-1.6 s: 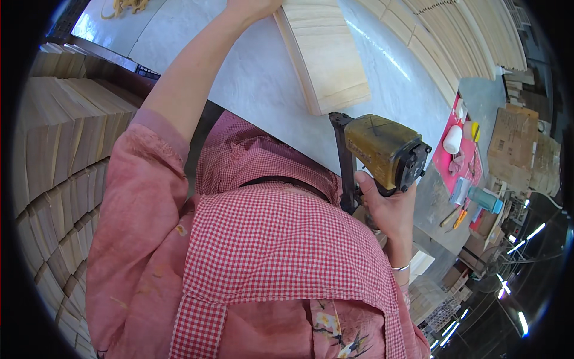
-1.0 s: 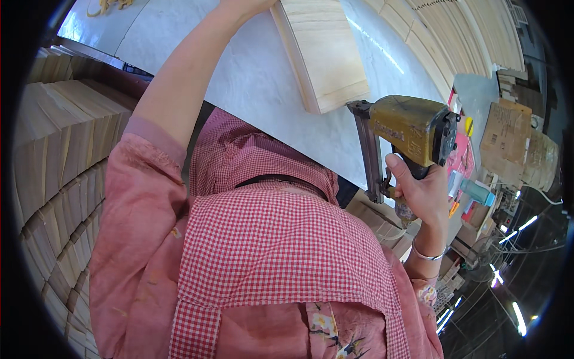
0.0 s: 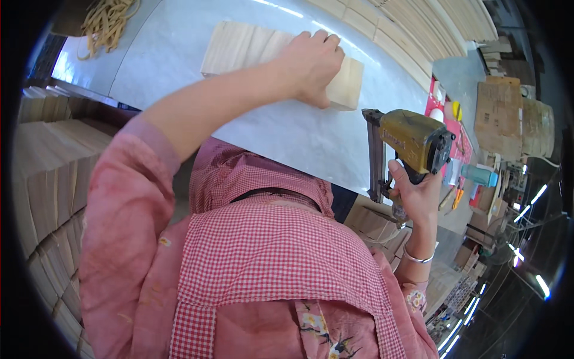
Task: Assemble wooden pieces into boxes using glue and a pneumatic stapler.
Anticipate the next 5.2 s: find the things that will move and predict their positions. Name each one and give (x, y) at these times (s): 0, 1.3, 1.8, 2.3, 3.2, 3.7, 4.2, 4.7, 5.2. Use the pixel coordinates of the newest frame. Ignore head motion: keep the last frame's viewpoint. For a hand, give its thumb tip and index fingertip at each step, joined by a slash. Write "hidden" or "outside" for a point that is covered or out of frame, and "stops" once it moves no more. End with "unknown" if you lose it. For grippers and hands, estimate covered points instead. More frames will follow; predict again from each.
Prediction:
pneumatic stapler: (408, 150) (403, 136) (395, 125) (369, 121) (329, 111) (409, 136) (433, 156) (428, 169) (428, 169)
wooden box with base: (280, 61) (305, 73) (316, 75) (306, 70) (311, 67) (308, 67) (323, 71) stops
left hand: (320, 89)/(332, 54) (275, 87)/(289, 38) (299, 87)/(306, 45) (263, 105)/(256, 28) (265, 100)/(260, 39) (252, 109)/(256, 93) (246, 113)/(253, 98) (236, 115)/(244, 97) (234, 109)/(240, 88)
right hand: (393, 164)/(401, 157) (391, 148)/(397, 147) (381, 144)/(387, 136) (360, 143)/(372, 128) (313, 138)/(329, 131) (394, 146)/(400, 148) (424, 167)/(432, 166) (404, 143)/(413, 130) (363, 113)/(365, 104)

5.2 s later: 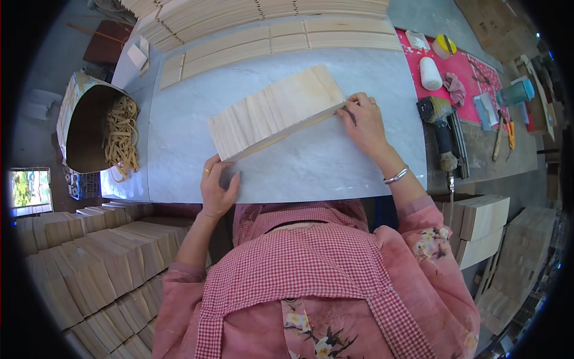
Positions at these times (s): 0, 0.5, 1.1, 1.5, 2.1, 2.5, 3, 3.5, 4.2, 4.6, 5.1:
wooden box with base: (278, 112) (259, 111) (268, 139) (275, 139) (256, 147) (230, 299) (250, 299) hidden hidden hidden hidden
grooved folding wooden frame strip: (276, 45) (276, 45) (276, 45) (276, 45) (276, 45) (276, 45) (276, 45) (276, 45) (272, 49) (259, 65) (258, 80)
left hand: (236, 175)/(230, 159) (203, 156)/(192, 145) (199, 150)/(200, 137) (221, 180)/(213, 158) (240, 187)/(233, 178) (249, 317)/(244, 313) (273, 328)/(273, 328) (236, 274)/(235, 272) (181, 115)/(173, 95) (167, 93)/(172, 86) (177, 149)/(179, 142)
right hand: (347, 117)/(344, 107) (318, 133)/(323, 118) (326, 99)/(331, 93) (347, 122)/(344, 121) (331, 134)/(329, 135) (243, 167)/(239, 159) (260, 199)/(256, 189) (346, 64)/(346, 48) (366, 55)/(356, 37) (380, 73)/(381, 65) (347, 89)/(339, 73)

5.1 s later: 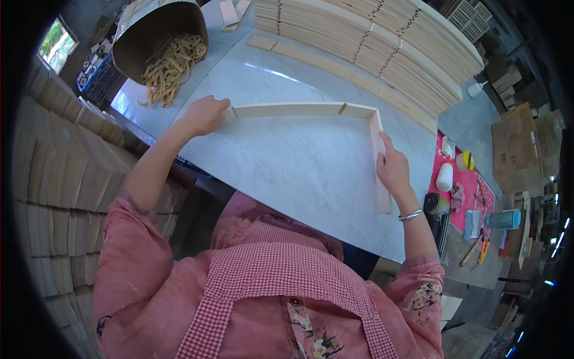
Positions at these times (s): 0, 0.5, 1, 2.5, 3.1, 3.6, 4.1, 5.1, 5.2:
grooved folding wooden frame strip: (323, 109) (293, 136) (286, 142) (270, 152) (299, 159) (305, 161) (304, 160) (310, 159) (310, 158)
tan rubber band: hidden hidden hidden (204, 89) (306, 100) (322, 96) (326, 90) (304, 160) (310, 158)
left hand: (216, 117)/(220, 112) (234, 123)/(231, 116) (248, 128)/(243, 121) (258, 179)/(259, 132) (259, 179)/(264, 135) (260, 182)/(264, 132) (260, 183)/(262, 129) (260, 178)/(262, 132) (259, 178)/(261, 132)
right hand: (382, 158)/(383, 142) (326, 175)/(326, 162) (290, 162)/(303, 157) (200, 90)/(200, 89) (297, 98)/(301, 97) (308, 95)/(311, 92) (312, 99)/(315, 98) (311, 200)/(310, 199) (327, 199)/(326, 200)

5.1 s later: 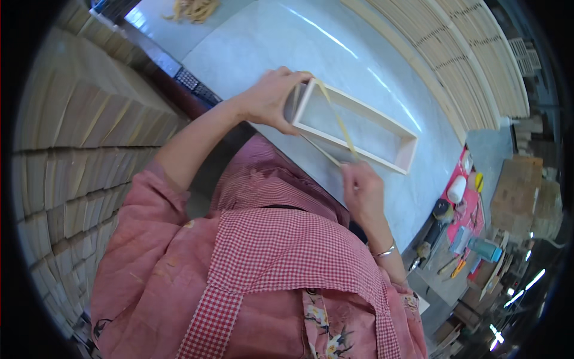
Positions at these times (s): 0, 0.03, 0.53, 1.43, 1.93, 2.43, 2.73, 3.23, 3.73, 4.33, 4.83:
grooved folding wooden frame strip: (355, 127) (355, 126) (347, 129) (342, 125) (359, 131) (369, 122) (371, 122) (366, 118) stops
tan rubber band: (335, 121) (342, 122) (342, 96) hidden hidden (348, 140) (345, 140) (341, 132) stops
white glue bottle with red nozzle: (457, 188) (457, 188) (457, 188) (457, 188) (457, 188) (457, 188) (457, 188) (468, 187) (386, 150) (364, 134) (373, 109)
left hand: (293, 129)/(310, 79) (291, 130)/(309, 79) (285, 130)/(305, 81) (288, 125)/(292, 103) (289, 121)/(293, 105) (299, 100)/(303, 90) (294, 103)/(296, 93) (300, 111)/(304, 83) (308, 115)/(311, 92) (311, 116)/(313, 93) unknown
right hand: (344, 171)/(343, 169) (360, 175)/(358, 175) (402, 164)/(406, 144) (381, 133)/(395, 118) (414, 145)/(416, 139) (408, 165)/(406, 165) (443, 175)/(451, 175) (465, 187)/(467, 194) (393, 159)/(409, 148) (359, 143)/(387, 127) (364, 115)/(395, 103)

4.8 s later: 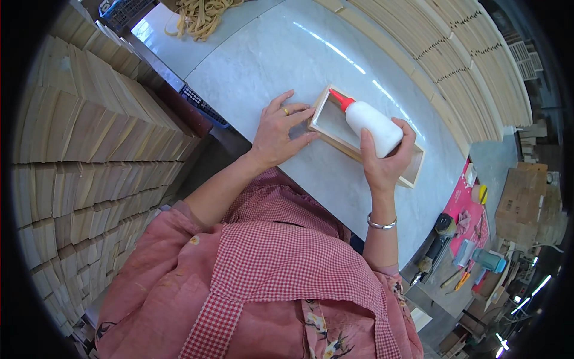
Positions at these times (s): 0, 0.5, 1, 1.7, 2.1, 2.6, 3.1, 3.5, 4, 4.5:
white glue bottle with red nozzle: (371, 127) (389, 136) (423, 168) (438, 196) (426, 224) (358, 173) (381, 191) (407, 213) (425, 228) (473, 194)
right hand: (363, 132)/(394, 119) (381, 141)/(410, 131) (415, 171)/(440, 168) (432, 197)/(452, 198) (420, 226)/(442, 227) (350, 181)/(382, 169) (372, 195)/(402, 188) (401, 216)/(424, 214) (423, 230)/(440, 233) (464, 193)/(473, 198)

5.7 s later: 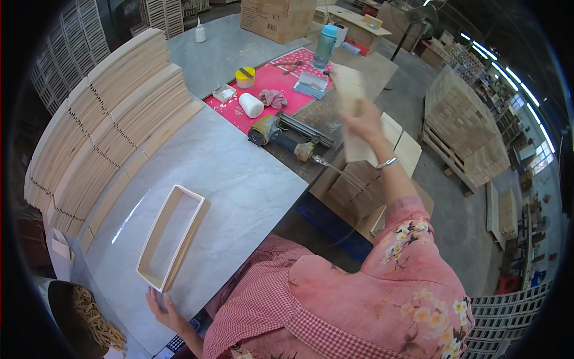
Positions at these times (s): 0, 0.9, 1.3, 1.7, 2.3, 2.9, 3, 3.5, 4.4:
grooved folding wooden frame strip: (172, 238) (172, 238) (172, 238) (172, 238) (172, 238) (189, 248) (187, 252) (190, 257) hidden
tan rubber band: (188, 245) (188, 245) (188, 245) (188, 245) (188, 245) (190, 249) (188, 253) (191, 259) hidden
thin wooden panel: (354, 112) (155, 243) (162, 242) (164, 245) (165, 244) (170, 235) (170, 239) (172, 243) (169, 249)
left hand: (163, 297)/(149, 291) (158, 307)/(151, 300) (168, 288)/(160, 286) (168, 290)/(161, 289) (168, 293)/(162, 292) (167, 295)/(162, 294) (166, 297)/(161, 297) (164, 294)/(154, 290) (202, 238)/(183, 234)
right hand: (338, 118)/(352, 112) (188, 221)/(149, 212) (192, 211)/(157, 204) (195, 216)/(163, 208) (188, 204)/(167, 195) (217, 193)/(216, 193) (218, 197)/(216, 197) (206, 196)/(204, 195) (190, 204)/(186, 200)

